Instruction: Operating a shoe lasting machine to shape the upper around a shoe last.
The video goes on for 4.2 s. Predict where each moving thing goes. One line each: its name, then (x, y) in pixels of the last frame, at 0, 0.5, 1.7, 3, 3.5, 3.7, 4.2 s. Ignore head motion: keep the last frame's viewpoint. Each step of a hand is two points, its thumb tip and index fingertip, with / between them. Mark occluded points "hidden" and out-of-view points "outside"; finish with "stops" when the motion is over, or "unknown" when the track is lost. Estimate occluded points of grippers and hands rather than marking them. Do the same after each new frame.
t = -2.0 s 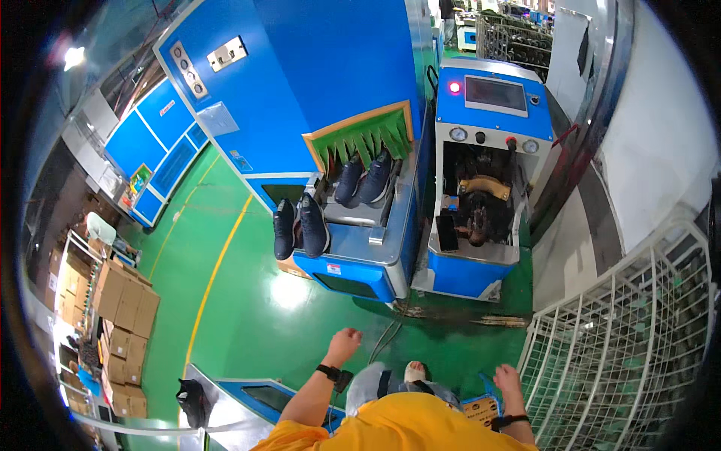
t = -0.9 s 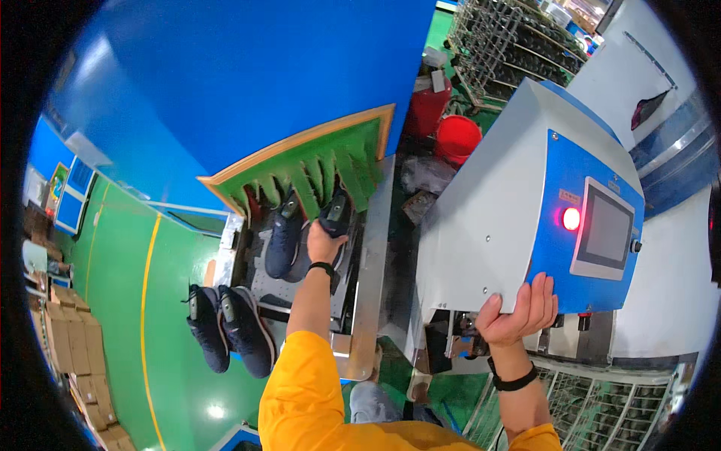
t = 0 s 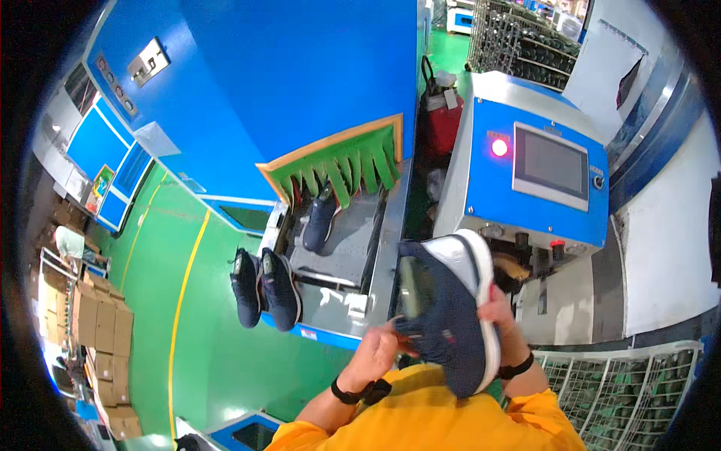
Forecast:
navy sneaker with white sole: (451, 310) (504, 362) (511, 365) (492, 347) (497, 357) (504, 341) (507, 312)
green shoe last: (413, 288) (478, 336) (489, 331) (472, 324) (482, 329) hidden hidden
left hand: (404, 336)/(418, 331) (450, 348)/(448, 345) (450, 368)/(454, 370) (463, 359)/(456, 309) (460, 350)/(457, 342) (455, 349)/(450, 345) (448, 334)/(446, 342)
right hand: (476, 314)/(456, 276) (503, 321)/(483, 301) (520, 352)/(524, 333) (521, 335)/(503, 328) (518, 349)/(508, 338) (513, 338)/(534, 310) (499, 308)/(530, 272)

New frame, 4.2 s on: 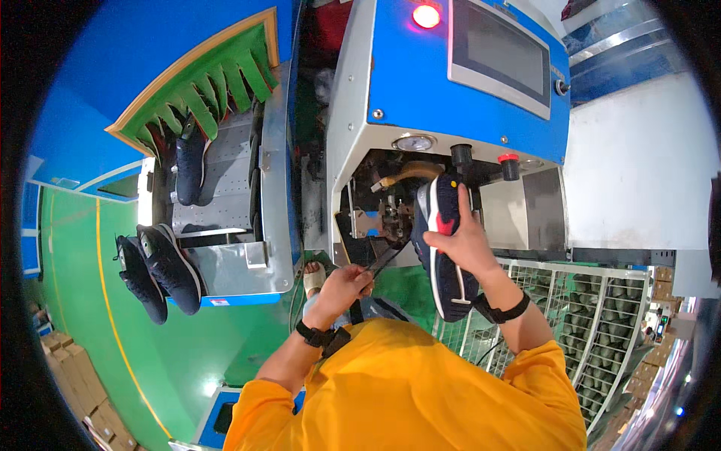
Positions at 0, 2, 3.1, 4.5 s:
navy sneaker with white sole: (444, 246) (371, 311) (369, 286) hidden
navy sneaker with white sole: (190, 165) hidden hidden (184, 140)
green shoe last: hidden (450, 265) (608, 280) hidden
left hand: (371, 273)/(371, 281) (355, 294)/(369, 305) (348, 305)/(338, 307) (205, 150)/(186, 149)
right hand: (430, 236)/(463, 186) (452, 296)/(458, 257) (620, 273)/(608, 276) (395, 133)/(420, 92)

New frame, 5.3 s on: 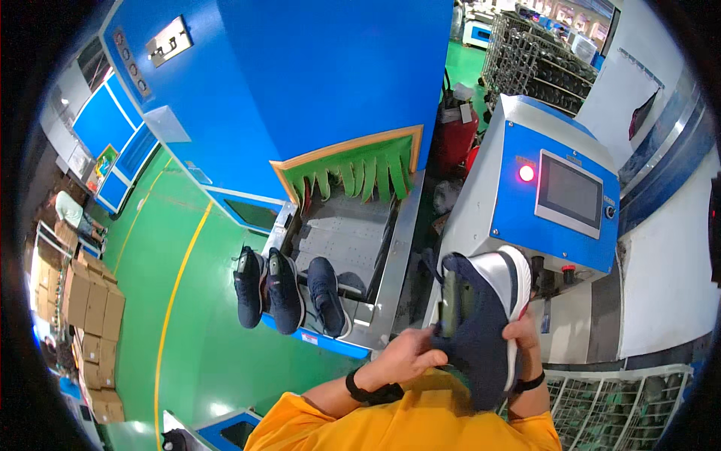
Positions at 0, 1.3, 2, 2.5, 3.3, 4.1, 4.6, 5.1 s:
navy sneaker with white sole: (482, 325) (520, 392) (511, 390) (521, 364) (507, 328) (510, 346) (466, 400) (478, 398)
green shoe last: (453, 302) (475, 368) (478, 359) (497, 341) hidden (509, 302) (501, 339) (514, 347)
left hand: (440, 344)/(437, 330) (426, 356)/(426, 350) (482, 359)/(464, 362) (444, 379)/(445, 383) (436, 344)/(445, 349) (462, 342)/(464, 350) (473, 376)/(464, 409) (435, 365)/(434, 371)
right hand: (494, 337)/(490, 284) (522, 379)/(498, 362) (512, 381)/(506, 363) (517, 366)/(533, 337) (500, 320)/(534, 287) (502, 349)/(545, 327) (475, 424)/(510, 397) (510, 369)/(515, 352)

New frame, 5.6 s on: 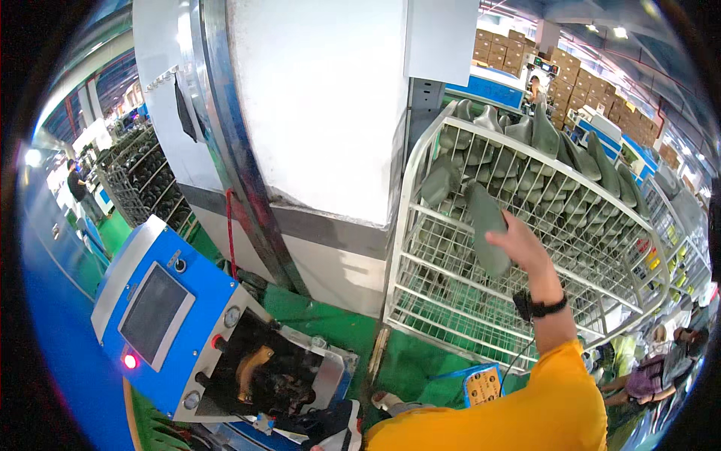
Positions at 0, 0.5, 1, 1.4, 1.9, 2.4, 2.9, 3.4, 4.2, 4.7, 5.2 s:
navy sneaker with white sole: (332, 426) (316, 441) outside outside outside hidden hidden hidden hidden hidden hidden
navy sneaker with white sole: outside outside outside outside outside outside outside outside (326, 438) (346, 406) (343, 420)
green shoe last: (487, 228) (464, 195) hidden hidden hidden hidden hidden hidden hidden hidden hidden
green shoe last: hidden hidden outside outside outside outside outside outside outside (296, 419) (297, 441)
left hand: (319, 448)/outside outside outside outside outside unknown
right hand: (489, 236)/(497, 213) (463, 183)/(471, 181) (402, 328)/(394, 320) (375, 385)/(362, 378) (346, 401)/(336, 394) (325, 398)/(315, 394) (358, 389)/(351, 381) (379, 401)/(371, 392) (307, 416)/(307, 428) (295, 390)/(292, 402) (332, 406)/(318, 390)

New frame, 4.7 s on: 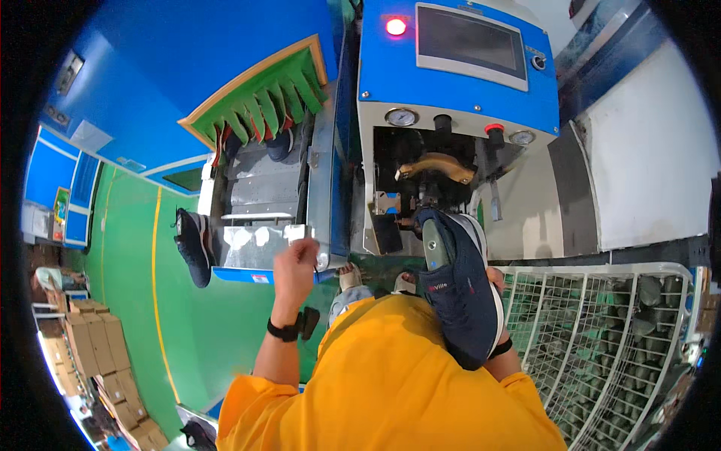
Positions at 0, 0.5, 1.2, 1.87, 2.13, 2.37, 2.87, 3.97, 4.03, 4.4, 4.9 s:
navy sneaker with white sole: (462, 288) (442, 290) (457, 224) (449, 215) (451, 218) (446, 239) (416, 319) (427, 295) (433, 296) (425, 298) (283, 244)
green shoe last: (435, 245) (405, 256) hidden hidden hidden (436, 186) (430, 224) (634, 382) (629, 379) (636, 349) hidden
left hand: (317, 247)/(318, 247) (402, 244)/(391, 261) (375, 264)/(379, 269) (356, 245)/(363, 254) (375, 242)/(382, 251) (399, 238)/(405, 251) (418, 283)/(418, 304) (430, 287)/(424, 279) (435, 287)/(426, 279) (431, 284)/(413, 284) (260, 271)/(255, 256)
right hand: (459, 228)/(434, 226) (458, 274)/(455, 247) (452, 217)/(484, 179) (433, 212)/(463, 168) (437, 226)/(470, 185) (432, 271)/(464, 233) (433, 328)/(476, 294) (621, 387)/(627, 384) (625, 379)/(627, 376) (639, 352)/(635, 355) (524, 254)/(526, 245)

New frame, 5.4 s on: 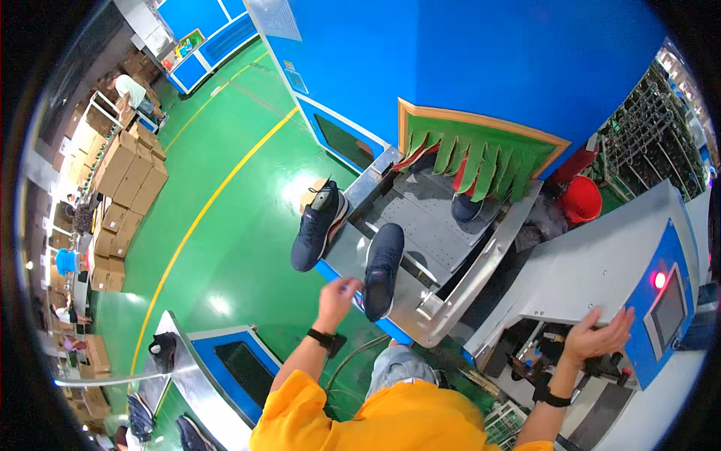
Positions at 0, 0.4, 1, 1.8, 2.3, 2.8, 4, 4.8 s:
navy sneaker with white sole: (318, 227) (323, 209) (510, 379) (509, 447) (511, 447) (515, 443) (550, 390) (542, 411)
green shoe last: (321, 200) (322, 195) (392, 285) (509, 422) (522, 418) (521, 413) hidden (559, 368)
left hand: (361, 294)/(351, 286) (322, 226)/(305, 215) (451, 373)/(449, 357) (501, 355)/(501, 364) (511, 413)/(500, 390) (505, 404)/(496, 398) (483, 379)/(492, 381) (512, 387)/(508, 391)
right hand: (602, 307)/(627, 308) (602, 305)/(626, 311) (514, 404)/(572, 330) (519, 428)/(508, 407) (519, 429)/(518, 404) (523, 432)/(529, 407) (548, 372)/(586, 358) (537, 404)/(579, 403)

